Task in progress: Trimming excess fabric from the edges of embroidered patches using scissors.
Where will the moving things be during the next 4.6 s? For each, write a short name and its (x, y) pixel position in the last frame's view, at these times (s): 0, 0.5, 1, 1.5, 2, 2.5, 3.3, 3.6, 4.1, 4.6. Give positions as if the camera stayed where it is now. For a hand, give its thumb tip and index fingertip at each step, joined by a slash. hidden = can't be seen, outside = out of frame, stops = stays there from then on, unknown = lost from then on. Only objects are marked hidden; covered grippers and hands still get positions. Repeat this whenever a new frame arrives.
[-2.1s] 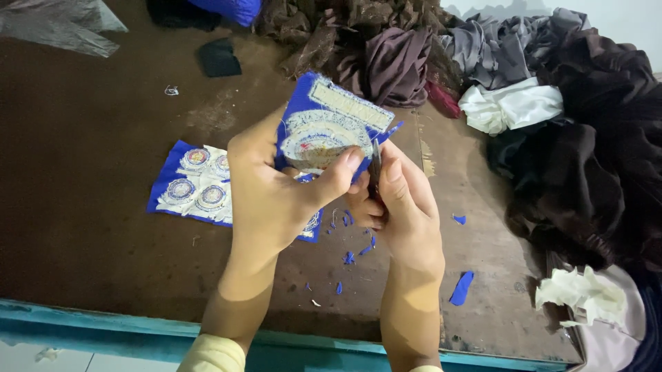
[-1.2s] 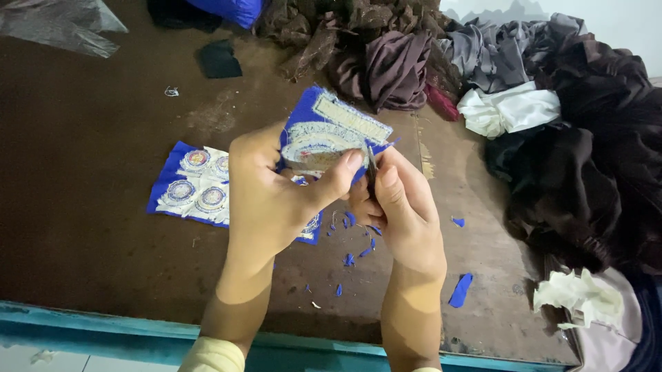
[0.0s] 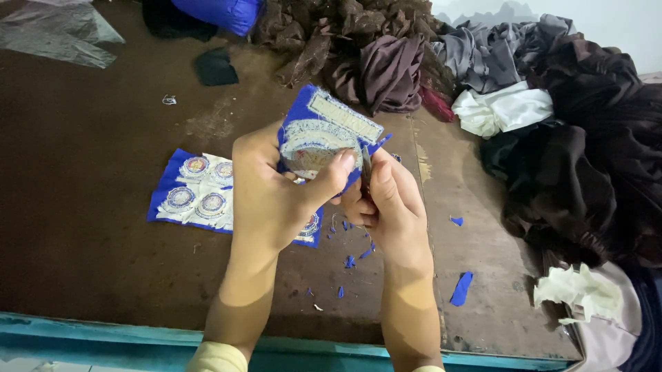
blue fabric with large round patch and rectangular label: (326, 136) (326, 142) (321, 141) (335, 144) (328, 147) (329, 166) (337, 166) (336, 166) (330, 163) (321, 159)
small thread snips with dark red handle: (366, 178) (364, 179) (359, 174) (367, 177) (365, 174) (369, 167) (456, 193) (442, 197) (408, 230) (421, 188)
left hand: (345, 152)/(337, 158) (347, 158)/(342, 153) (343, 157)/(334, 151) (356, 160)/(350, 154) (342, 136)/(327, 159) (349, 144)/(333, 170) (353, 146)/(331, 164) (350, 143)/(336, 165) (358, 150)/(346, 134) (358, 165)/(343, 119)
right hand: (379, 163)/(344, 185) (377, 168)/(360, 190) (374, 168)/(356, 188) (380, 162)/(365, 186) (381, 164)/(365, 185) (380, 160)/(368, 191) (389, 158)/(401, 165) (383, 159)/(399, 153) (390, 162)/(386, 157) (401, 185)/(397, 158)

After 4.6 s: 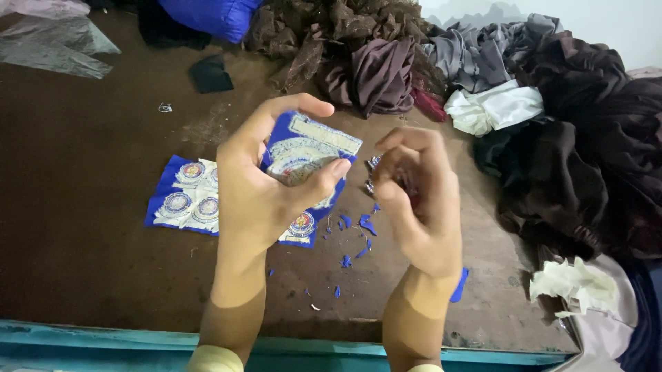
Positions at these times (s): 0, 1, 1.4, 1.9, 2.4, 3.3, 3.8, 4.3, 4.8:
blue fabric with large round patch and rectangular label: (306, 157) (321, 178) stops
small thread snips with dark red handle: (403, 182) (378, 194) (376, 193) (375, 192) (375, 193) (373, 189) (371, 189) (369, 190) (386, 184)
left hand: (342, 161)/(326, 117) (355, 191)/(332, 135) (356, 194)/(332, 133) (354, 193)/(331, 136) (352, 191)/(332, 134) (349, 181)/(331, 132) (348, 186)/(329, 133) (349, 189)/(334, 135) (346, 187)/(335, 139)
right hand: (382, 178)/(381, 154) (390, 189)/(369, 211) (388, 188)/(375, 213) (386, 186)/(372, 213) (387, 187)/(369, 207) (382, 183)/(365, 200) (381, 186)/(376, 209) (379, 184)/(380, 212) (400, 178)/(381, 197)

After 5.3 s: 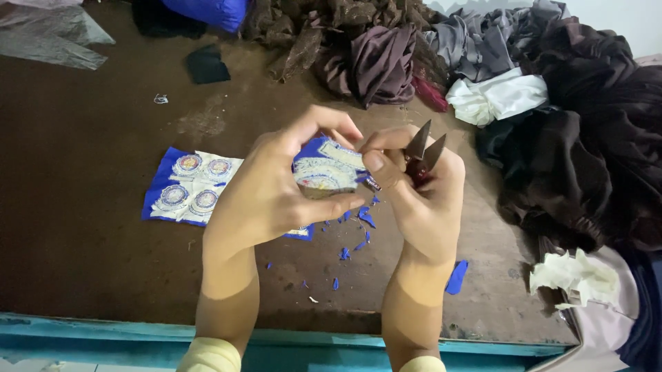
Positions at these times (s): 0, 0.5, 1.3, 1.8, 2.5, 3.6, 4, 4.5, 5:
blue fabric with large round patch and rectangular label: (327, 174) (331, 170) (311, 179) (303, 177) (304, 184) (304, 180) (319, 170) (319, 171) (316, 165)
small thread snips with dark red handle: (420, 161) (425, 168) (365, 195) (358, 189) (358, 195) (355, 203) (362, 185) (359, 179) (376, 161)
left hand: (363, 203)/(355, 140) (370, 193)/(352, 146) (342, 152)/(309, 179) (332, 146)/(300, 173) (337, 166)/(303, 182) (335, 157)/(307, 174) (339, 155)/(320, 146) (340, 153)/(319, 146) (331, 141)/(310, 132)
right hand: (368, 151)/(368, 154) (368, 166)/(377, 163) (378, 195)/(374, 219) (365, 187)/(369, 217) (366, 191)/(376, 221) (370, 204)/(377, 229) (373, 193)/(376, 205) (368, 183)/(371, 199) (381, 171)/(378, 186)

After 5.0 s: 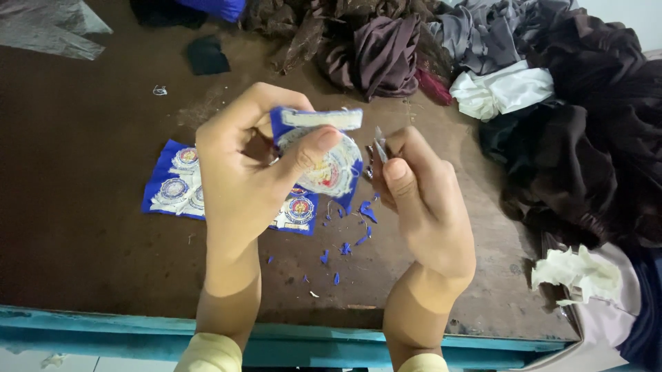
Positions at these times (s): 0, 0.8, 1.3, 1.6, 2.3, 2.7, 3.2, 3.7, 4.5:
blue fabric with large round patch and rectangular label: (321, 157) (326, 132) (306, 111) (298, 106) (304, 107) (305, 107) (312, 104) (327, 110) (321, 117)
small thread snips with dark red handle: (383, 154) (422, 163) (373, 160) (362, 155) (360, 150) (360, 147) (362, 142) (378, 143) (376, 148)
left hand: (336, 132)/(315, 124) (355, 157)/(352, 149) (344, 146)/(327, 158) (338, 135)/(318, 148) (342, 140)/(287, 58) (348, 135)/(309, 174) (349, 132)/(317, 165) (363, 138)/(319, 174) (361, 136)/(351, 141)
right hand: (388, 165)/(383, 180) (369, 159)/(375, 166) (394, 164)/(367, 152) (367, 160)/(368, 173) (367, 157)/(367, 173) (366, 154)/(368, 172) (366, 149)/(370, 170) (382, 153)/(378, 169) (382, 158)/(376, 174)

